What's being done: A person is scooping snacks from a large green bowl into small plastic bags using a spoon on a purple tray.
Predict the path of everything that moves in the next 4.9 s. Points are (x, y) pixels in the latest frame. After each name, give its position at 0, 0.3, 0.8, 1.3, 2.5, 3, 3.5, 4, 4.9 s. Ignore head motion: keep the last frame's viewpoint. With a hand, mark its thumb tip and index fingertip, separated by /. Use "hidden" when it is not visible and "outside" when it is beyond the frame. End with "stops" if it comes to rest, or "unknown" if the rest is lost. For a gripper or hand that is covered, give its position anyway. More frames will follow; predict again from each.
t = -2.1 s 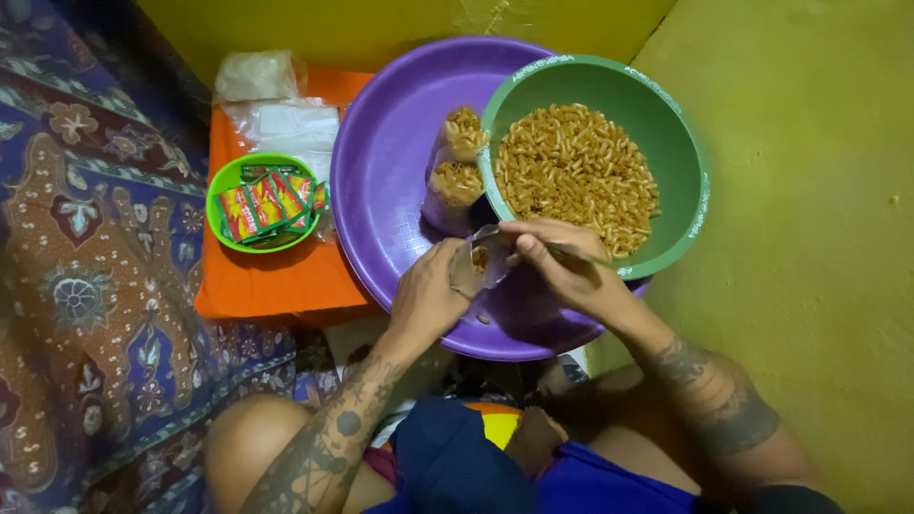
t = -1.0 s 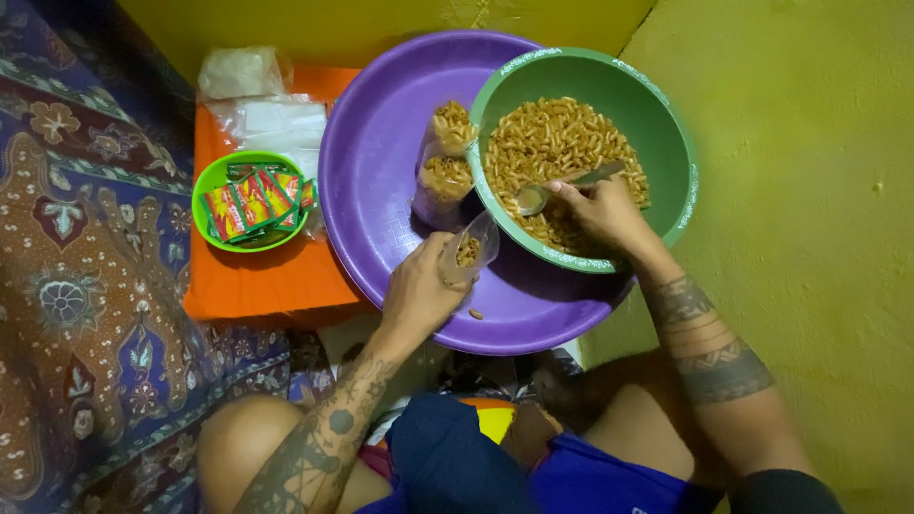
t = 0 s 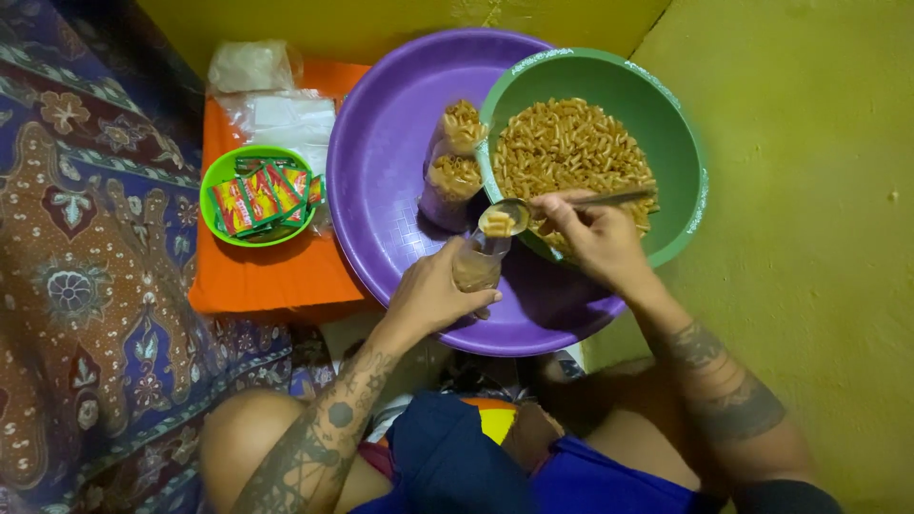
metal spoon: (564, 206) (550, 235) (515, 264) (520, 261) (519, 264) (522, 267) (516, 270) stops
left hand: (497, 299)/(473, 261) (491, 294)/(473, 260) (478, 286)/(475, 246) (493, 288)/(493, 237) (470, 288)/(463, 224) (466, 288)/(463, 228) (472, 286)/(470, 243) (466, 288)/(466, 248) (467, 291)/(466, 238)
right hand: (544, 204)/(536, 207) (521, 235)/(517, 226) (503, 264)/(489, 257) (502, 264)/(489, 257) (503, 264)/(489, 260) (499, 265)/(486, 265) (495, 271)/(487, 268) (490, 267)/(482, 263) (488, 272)/(477, 264)

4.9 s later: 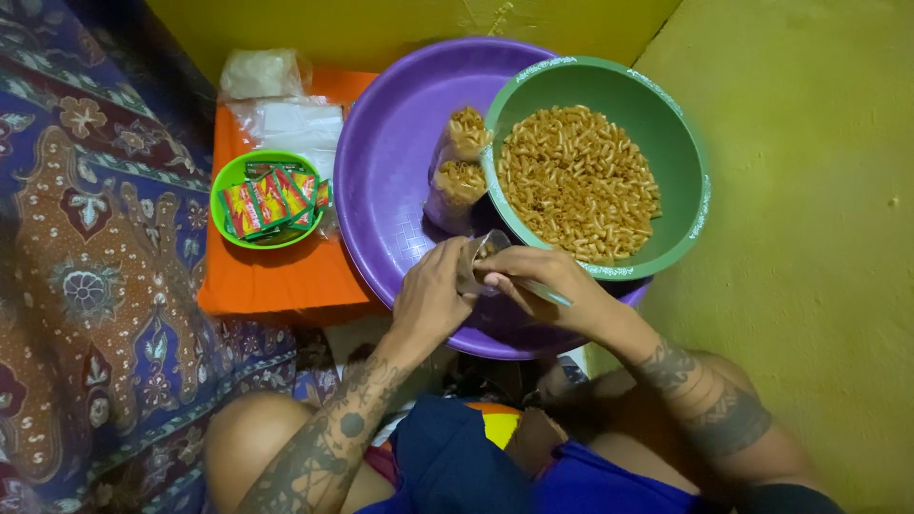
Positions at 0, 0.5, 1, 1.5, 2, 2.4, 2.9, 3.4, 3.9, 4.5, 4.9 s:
metal spoon: (514, 280) (514, 280) (518, 281) (515, 281) (514, 284) (520, 293) (596, 179) (608, 185) (593, 188) (595, 193) (523, 255)
left hand: (469, 297)/(468, 244) (471, 294)/(467, 242) (483, 286)/(484, 282) (465, 278)/(480, 269) (473, 295)/(464, 240) (462, 310)/(464, 244) (471, 300)/(467, 254) (474, 299)/(468, 253) (484, 302)/(467, 257) (489, 316)/(467, 272) (479, 304)/(464, 262)
right hand: (490, 277)/(479, 270) (492, 277)/(479, 273) (496, 282)/(478, 271) (496, 279)/(478, 265) (495, 275)/(475, 269) (498, 282)/(480, 273) (592, 171)/(587, 164) (606, 174)/(614, 193) (583, 193)/(578, 189) (570, 192)/(560, 199) (512, 255)/(503, 251)

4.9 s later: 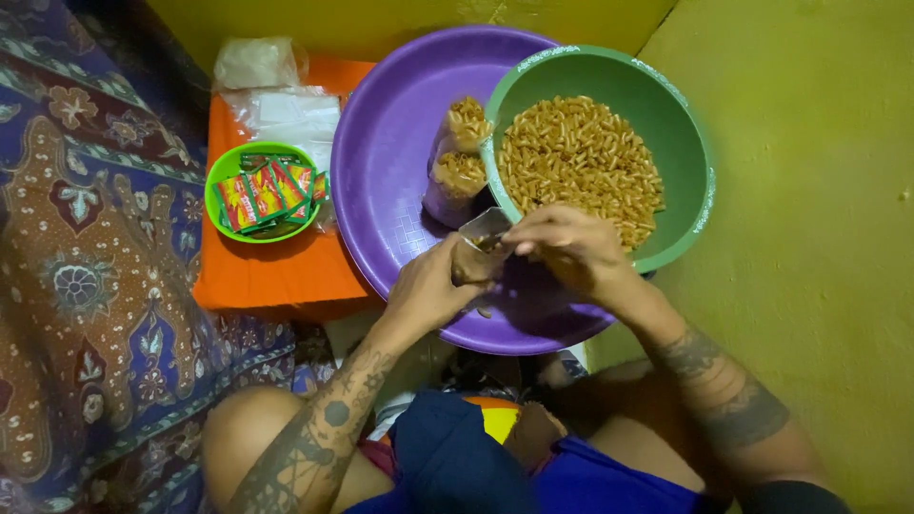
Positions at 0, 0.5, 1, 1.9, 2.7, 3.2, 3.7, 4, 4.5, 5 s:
metal spoon: (528, 243) (516, 257) (512, 252) (524, 260) (539, 270) (566, 254) (607, 170) (600, 178) (599, 180) (532, 246)
left hand: (483, 292)/(469, 249) (483, 271)/(485, 226) (484, 237)/(490, 234) (467, 256)/(477, 243) (473, 294)/(466, 225) (491, 296)/(484, 239) (493, 290)/(476, 243) (489, 288)/(476, 243) (487, 302)/(477, 253) (480, 280)/(473, 234)
right hand: (518, 243)/(509, 239) (498, 263)/(491, 257) (501, 259)/(495, 254) (498, 262)/(492, 260) (505, 266)/(496, 267) (523, 247)/(508, 238) (596, 166)/(590, 169) (586, 177)/(580, 192) (586, 173)/(569, 180) (515, 248)/(506, 242)

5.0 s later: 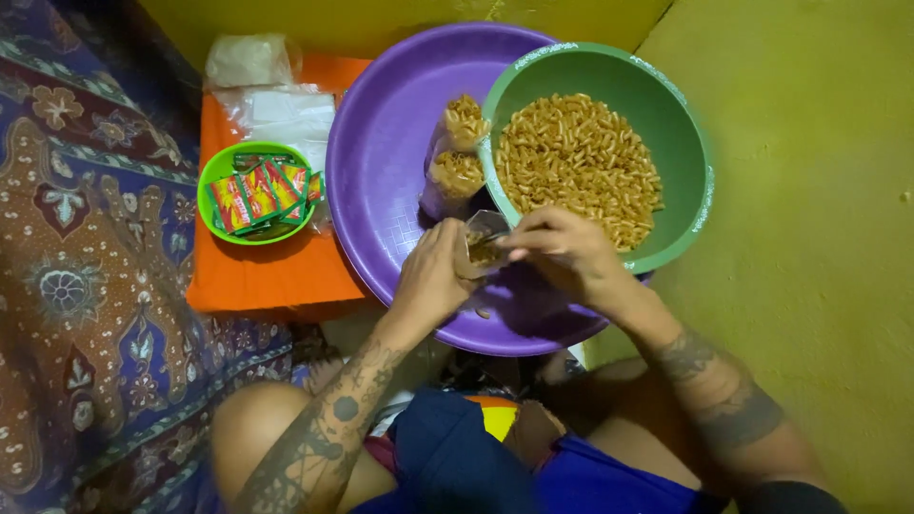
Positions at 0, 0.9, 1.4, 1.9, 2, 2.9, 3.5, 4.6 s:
metal spoon: (528, 248) (526, 256) (544, 247) (535, 253) (530, 256) (526, 263) (520, 267) (519, 268)
left hand: (476, 282)/(468, 237) (480, 273)/(471, 237) (477, 284)/(473, 229) (478, 278)/(480, 235) (476, 275)/(476, 237) (476, 274)/(476, 233) (487, 278)/(481, 236) (478, 268)/(488, 261)
right hand: (511, 250)/(502, 245) (511, 253)/(499, 251) (517, 243)/(506, 237) (512, 249)/(501, 247) (506, 251)/(497, 252) (503, 260)/(494, 257) (495, 266)/(487, 261) (500, 269)/(492, 266)

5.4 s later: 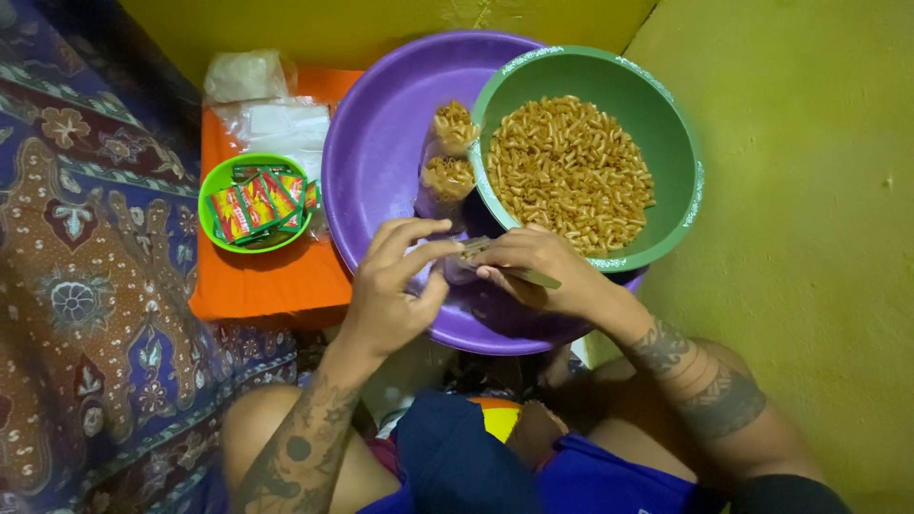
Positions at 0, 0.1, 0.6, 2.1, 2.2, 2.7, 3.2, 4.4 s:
metal spoon: (508, 270) (507, 270) (506, 267) (546, 253) (538, 240) (542, 224) (613, 165) (573, 177)
left hand: (438, 263)/(458, 249) (446, 272)/(468, 255) (439, 279)/(440, 240) (502, 296)/(475, 241) (511, 298)/(484, 247) (491, 294)/(472, 253) (502, 287)/(478, 248) (488, 285)/(463, 240)
right hand: (485, 270)/(480, 265) (484, 270)/(479, 266) (485, 269)/(475, 267) (493, 248)/(480, 234) (489, 235)/(476, 224) (503, 216)/(481, 209) (609, 150)/(580, 144) (564, 184)/(562, 199)

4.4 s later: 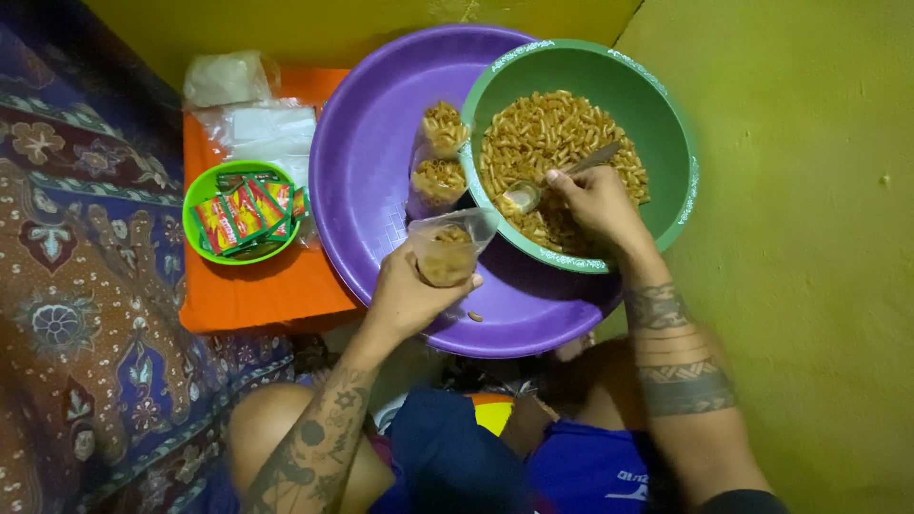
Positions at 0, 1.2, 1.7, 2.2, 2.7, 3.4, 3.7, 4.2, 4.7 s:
metal spoon: (563, 176) (538, 229) (527, 245) (538, 250) (515, 233) (508, 239) (517, 253) (524, 260) (527, 259)
small clear plastic snack bag: (448, 248) (476, 255) (472, 255) (476, 255) (471, 255) stops
left hand: (479, 287)/(454, 242) (500, 297)/(489, 256) (490, 284)/(474, 242) (488, 278)/(471, 239) (489, 277)/(470, 241) (484, 279)/(468, 241) (479, 278)/(465, 241) stops
right hand: (553, 183)/(552, 198) (516, 228)/(506, 227) (502, 244)/(493, 237) (509, 246)/(500, 235) (483, 232)/(476, 235) (481, 242)/(478, 236) (491, 256)/(479, 246) (494, 259)/(482, 245) (504, 261)/(496, 245)

